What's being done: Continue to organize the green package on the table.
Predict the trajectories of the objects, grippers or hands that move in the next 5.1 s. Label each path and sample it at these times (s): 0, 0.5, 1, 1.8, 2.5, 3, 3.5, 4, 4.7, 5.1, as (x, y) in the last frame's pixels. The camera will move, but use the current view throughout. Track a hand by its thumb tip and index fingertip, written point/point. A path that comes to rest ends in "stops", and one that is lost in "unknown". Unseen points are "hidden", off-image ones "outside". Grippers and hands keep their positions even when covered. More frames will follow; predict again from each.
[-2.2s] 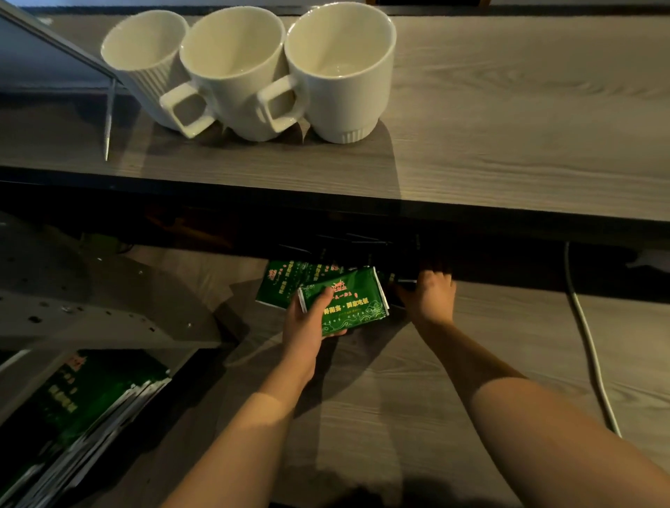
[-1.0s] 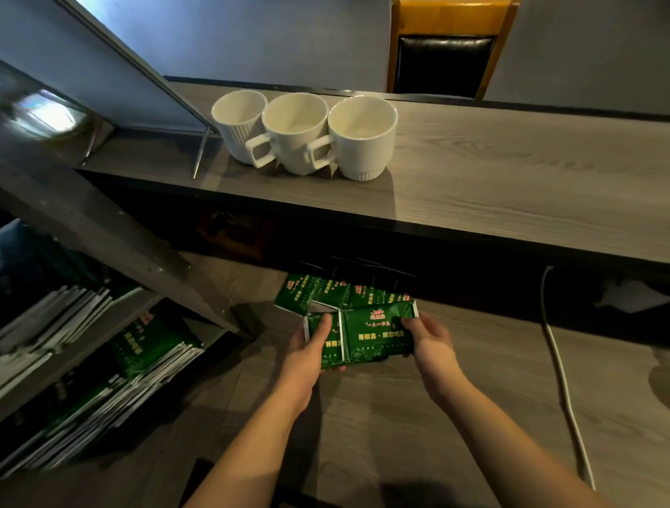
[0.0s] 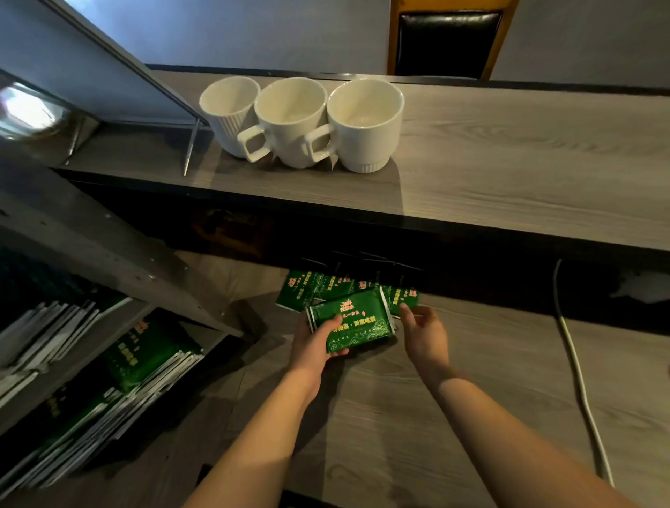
stack of green packets: (353, 319) (345, 316) (340, 321) (338, 353) (340, 341) (306, 316) (299, 322) (309, 332) (322, 352) (315, 359)
green packet: (404, 296) (401, 298) (422, 315) (367, 345) (339, 343) (305, 315) (297, 321) (308, 332) (319, 353) (309, 354)
green packet: (383, 285) (383, 285) (383, 285) (383, 285) (383, 285) (372, 293) (380, 298) (390, 316) (381, 362) (368, 366)
left hand: (345, 319)/(344, 319) (336, 314)/(330, 310) (328, 320)/(328, 318) (322, 335)/(320, 336) (329, 336)/(326, 333) (299, 313)/(287, 305) (288, 313)/(276, 304) (305, 321)/(275, 313) (326, 348)/(302, 342) (334, 351)/(306, 342)
right hand: (402, 304)/(408, 311) (392, 306)/(411, 315) (430, 328)/(433, 326) (386, 325)/(381, 312) (358, 317)/(364, 303) (372, 300)/(395, 305) (387, 307)/(396, 305) (416, 307)/(411, 304) (376, 336)/(374, 317) (348, 339)/(342, 319)

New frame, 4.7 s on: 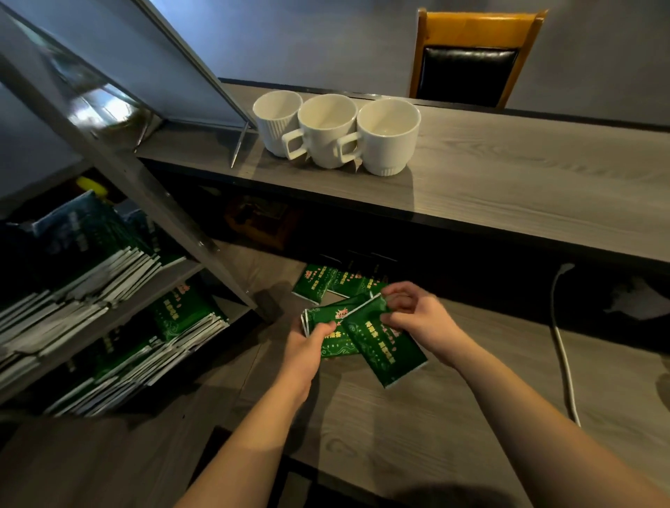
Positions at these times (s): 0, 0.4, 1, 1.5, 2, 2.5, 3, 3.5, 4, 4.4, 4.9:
stack of green packets: (333, 329) (327, 332) (344, 329) (362, 328) (365, 335) (356, 326) (319, 301) (316, 304) (326, 322) (331, 328) (339, 318)
green packet: (384, 339) (373, 340) (367, 330) (363, 342) (360, 336) (356, 329) (318, 300) (315, 303) (326, 321) hidden hidden
green packet: (374, 281) (374, 281) (374, 281) (374, 281) (374, 281) (374, 281) (375, 280) (386, 283) (409, 298) (370, 316) (340, 318)
left hand: (337, 320)/(314, 322) (345, 320)/(319, 322) (343, 328)/(332, 330) (350, 352)/(336, 315) (360, 357)/(347, 328) (356, 332)/(343, 317) (311, 303)/(307, 297) (311, 303)/(304, 300) (320, 326)/(319, 322) (336, 317)/(331, 319) (341, 313)/(339, 316)
right hand: (382, 317)/(381, 300) (357, 316)/(353, 298) (366, 332)/(376, 323) (367, 351)/(381, 315) (366, 353)/(382, 322) (358, 315)/(359, 310) (371, 286)/(388, 303) (384, 293)/(391, 296) (425, 300)/(420, 293) (386, 303)/(383, 293) (347, 304)/(352, 288)

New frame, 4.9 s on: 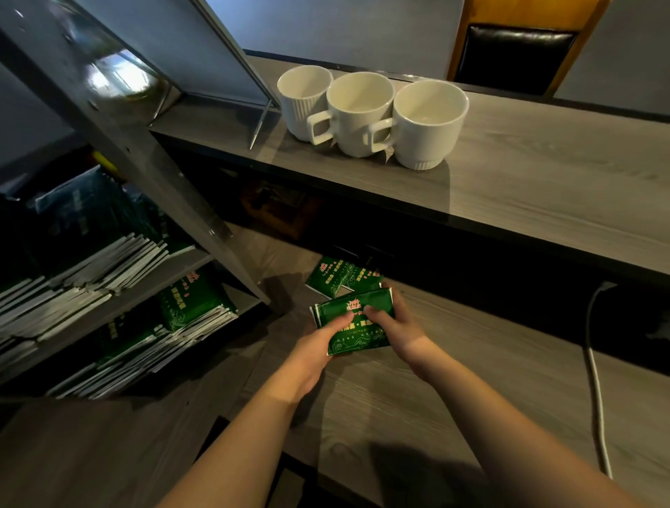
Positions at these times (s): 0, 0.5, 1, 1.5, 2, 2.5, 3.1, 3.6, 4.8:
stack of green packets: (354, 320) (322, 303) (315, 302) (317, 309) (334, 337) (355, 332) (314, 331) (276, 345) (258, 347)
green packet: (355, 320) (321, 301) (314, 300) (317, 308) (324, 337) hidden hidden hidden hidden
green packet: (362, 277) (364, 276) (364, 278) (391, 292) (375, 315) (359, 332) (314, 331) (275, 345) (258, 347)
green packet: (330, 274) (330, 274) (330, 274) (330, 274) (330, 274) (330, 274) (330, 274) (334, 274) (340, 299)
left hand: (357, 317)/(354, 318) (312, 293)/(308, 299) (308, 293)/(314, 298) (308, 310)/(311, 310) (332, 325)/(341, 325) (348, 331)/(349, 329) (311, 330)/(310, 334) (266, 343)/(280, 345) (248, 341)/(254, 338)
right hand: (364, 307)/(370, 289) (366, 282)/(372, 296) (361, 283)/(374, 290) (409, 296)/(412, 291) (394, 306)/(397, 296) (374, 322)/(378, 298) (346, 294)/(349, 295) (327, 280)/(334, 303) (343, 298)/(357, 300)

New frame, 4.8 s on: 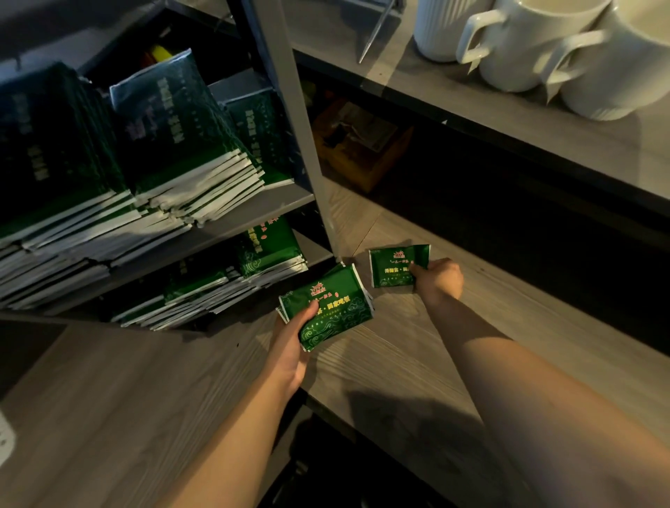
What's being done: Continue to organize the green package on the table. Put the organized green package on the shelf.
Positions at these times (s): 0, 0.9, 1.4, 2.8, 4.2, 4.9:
stack of green packets: (327, 307) (382, 320) (393, 299) hidden hidden hidden
green packet: (327, 307) (352, 318) hidden hidden hidden hidden
green packet: (400, 265) (417, 295) (381, 273) outside outside outside
left hand: (322, 299)/(319, 294) (386, 321)/(371, 302) (389, 327)/(377, 291) unknown
right hand: (413, 266)/(427, 270) (455, 305)/(458, 290) (443, 334)/(455, 271) unknown

